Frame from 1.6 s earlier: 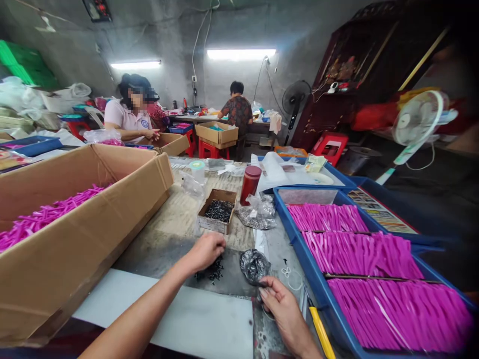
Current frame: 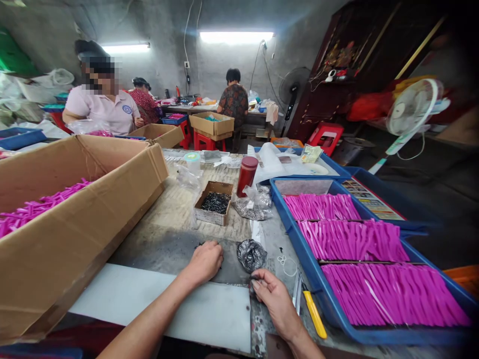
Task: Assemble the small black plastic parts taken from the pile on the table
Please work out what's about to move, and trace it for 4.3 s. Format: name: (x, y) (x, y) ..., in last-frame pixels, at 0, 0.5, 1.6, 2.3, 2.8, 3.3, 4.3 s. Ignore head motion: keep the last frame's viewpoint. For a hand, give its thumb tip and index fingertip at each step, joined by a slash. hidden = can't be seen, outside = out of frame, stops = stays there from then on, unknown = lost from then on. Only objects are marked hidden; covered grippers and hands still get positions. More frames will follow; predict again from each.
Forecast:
small black plastic part: hidden hidden (244, 284) (246, 275) (240, 263) stops
left hand: (220, 256)/(220, 260) (218, 257)/(220, 259) (240, 283)/(243, 291) (241, 276)/(246, 282) (237, 265)/(239, 271) (239, 267)/(240, 271) (243, 267)/(241, 270)
right hand: (253, 280)/(251, 280) (251, 281)/(250, 280) (244, 284)/(244, 291) (248, 277)/(247, 285) (253, 257)/(250, 260) (256, 258)/(251, 260) (246, 268)/(248, 264)

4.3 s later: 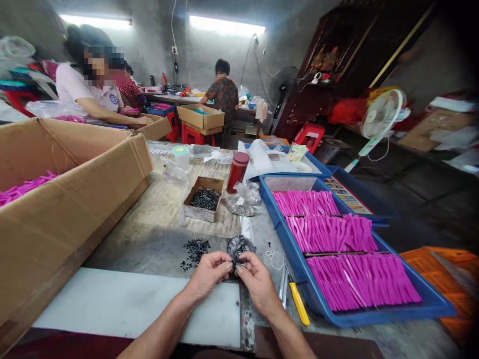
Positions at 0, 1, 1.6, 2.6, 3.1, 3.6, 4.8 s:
small black plastic part: (234, 263) (236, 268) (236, 270) (204, 197) hidden hidden hidden
left hand: (235, 265)/(232, 268) (236, 272)/(234, 277) (235, 274)/(235, 280) (203, 199)/(204, 200) (205, 247)/(209, 249) (208, 245)/(212, 248) (234, 271)/(230, 274)
right hand: (237, 266)/(239, 262) (238, 271)/(241, 265) (237, 270)/(240, 263) (246, 268)/(244, 264) (246, 272)/(244, 267) (245, 274)/(243, 271) (234, 273)/(232, 280)

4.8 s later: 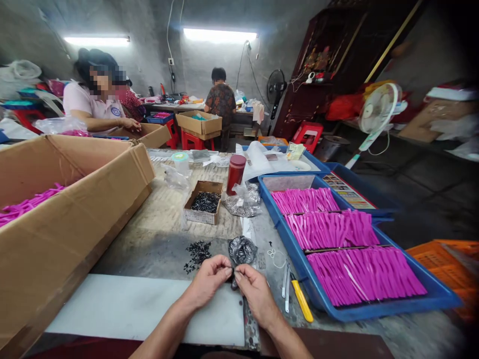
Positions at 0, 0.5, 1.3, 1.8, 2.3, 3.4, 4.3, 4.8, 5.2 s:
right hand: (235, 273)/(233, 279) (239, 274)/(238, 281) (245, 257)/(241, 260) (247, 254)/(243, 256) (245, 258)/(242, 256) (237, 262)/(237, 268) (237, 263)/(239, 271) stops

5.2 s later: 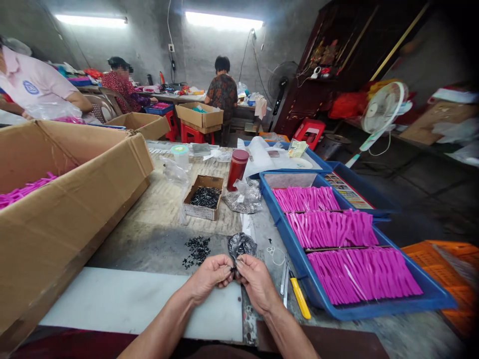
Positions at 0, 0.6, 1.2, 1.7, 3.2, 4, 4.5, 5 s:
small black plastic part: (234, 267) (234, 266) (235, 267) (234, 267) (233, 267) (234, 266) (215, 223) hidden
left hand: (232, 269)/(231, 271) (233, 268)/(232, 269) (233, 269)/(232, 272) (232, 270)/(233, 271) (232, 271)/(232, 275) (232, 268)/(231, 271) (217, 225)/(212, 231) (202, 205)/(205, 209)
right hand: (237, 261)/(239, 269) (237, 261)/(239, 268) (238, 262)/(239, 270) (238, 262)/(238, 270) (235, 265)/(237, 271) (236, 260)/(236, 267) (249, 261)/(246, 269) (251, 264)/(249, 271)

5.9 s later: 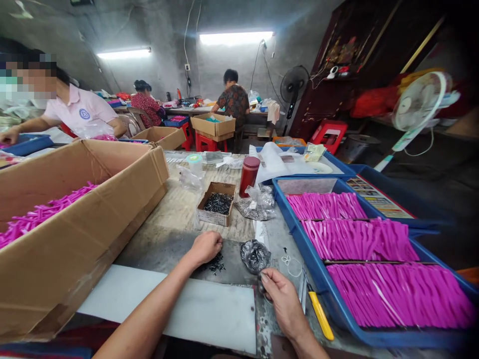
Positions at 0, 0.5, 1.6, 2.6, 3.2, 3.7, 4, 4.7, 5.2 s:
small black plastic part: hidden hidden (244, 255) (248, 263) (249, 262) stops
left hand: (219, 245)/(222, 246) (216, 245)/(219, 249) (238, 259)/(245, 260) (249, 268)/(246, 269) (250, 265)/(247, 267) (251, 265)/(249, 266) (251, 267)/(249, 267) stops
right hand: (262, 275)/(260, 282) (261, 274)/(261, 282) (255, 260)/(252, 262) (256, 258)/(256, 264) (251, 261)/(252, 264) (254, 261)/(257, 260) stops

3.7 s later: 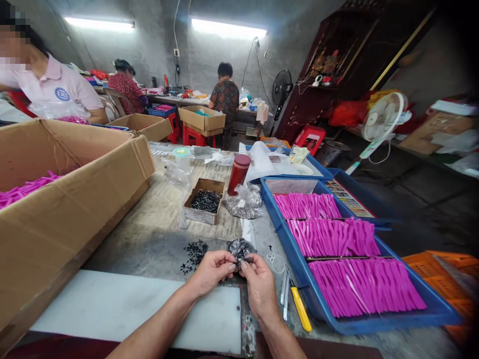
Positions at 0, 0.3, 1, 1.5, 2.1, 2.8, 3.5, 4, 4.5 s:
small black plastic part: (239, 263) (239, 263) (240, 264) (239, 264) (239, 265) (239, 266) (236, 264) (203, 192) hidden
left hand: (239, 266)/(237, 266) (240, 268)/(237, 268) (238, 268)/(237, 271) (236, 268)/(237, 270) (235, 267)/(238, 271) (235, 267)/(238, 272) (234, 269)/(237, 274) (204, 198)/(206, 193) (205, 248)/(207, 246)
right hand: (242, 261)/(244, 260) (243, 262)/(245, 259) (243, 262)/(246, 261) (243, 262)/(246, 260) (243, 262)/(246, 261) (241, 264)/(244, 263) (238, 264)/(239, 264) (250, 267)/(248, 264) (251, 267)/(248, 263)

